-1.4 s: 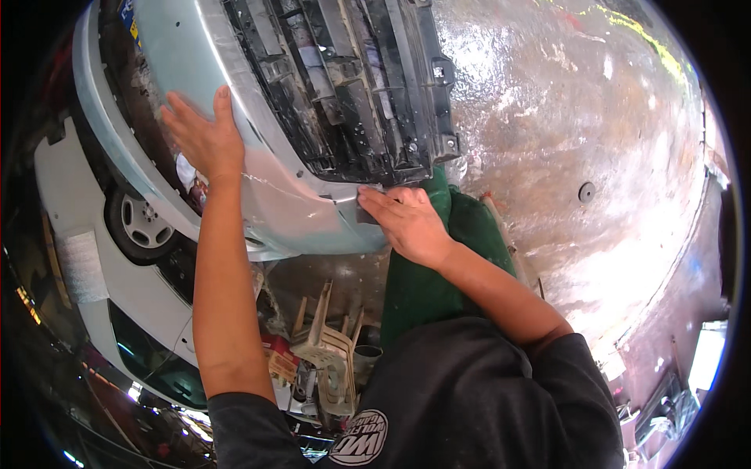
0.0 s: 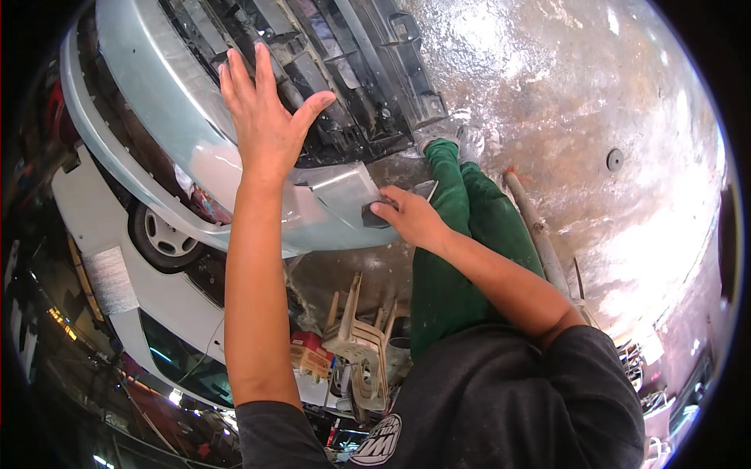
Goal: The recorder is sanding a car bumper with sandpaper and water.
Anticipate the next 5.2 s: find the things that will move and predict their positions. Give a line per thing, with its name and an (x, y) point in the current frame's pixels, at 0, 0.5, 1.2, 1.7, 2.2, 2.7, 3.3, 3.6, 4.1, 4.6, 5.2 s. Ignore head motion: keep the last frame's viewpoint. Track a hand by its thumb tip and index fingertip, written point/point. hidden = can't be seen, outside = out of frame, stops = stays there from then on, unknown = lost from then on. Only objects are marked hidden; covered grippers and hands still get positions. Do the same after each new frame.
black sandpaper pad: (375, 215) (377, 210) (392, 196) (317, 189) (315, 184) (309, 181) (317, 163) (322, 163) (319, 167) (318, 181) (318, 177)
left hand: (334, 97)/(260, 46) (336, 97)/(277, 68) (243, 106)/(199, 89) (205, 113)/(160, 123) (206, 112)/(162, 120) (211, 108)/(163, 116) stops
right hand: (374, 208)/(381, 200) (374, 203)/(378, 197) (391, 201)/(389, 183) (337, 201)/(320, 177) (320, 197)/(317, 174) (312, 198)/(314, 173) (333, 178)/(329, 164) (339, 176)/(329, 162) (348, 181)/(325, 164) (320, 199)/(320, 169) (320, 188)/(327, 168)

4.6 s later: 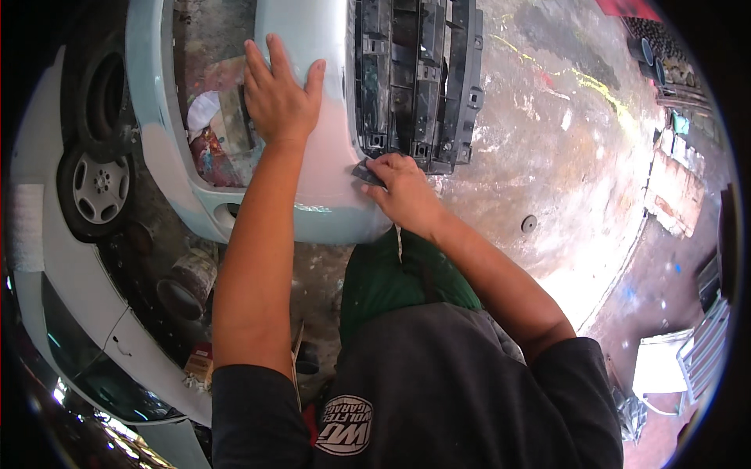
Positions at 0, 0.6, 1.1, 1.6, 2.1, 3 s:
black sandpaper pad: (367, 174) (366, 170) (350, 159) (345, 162) (340, 95) (453, 234)
right hand: (368, 189)/(368, 165) (371, 180)/(372, 166) (350, 173)/(353, 157) (347, 175)/(353, 159) (332, 104)/(350, 90) (458, 236)/(452, 221)

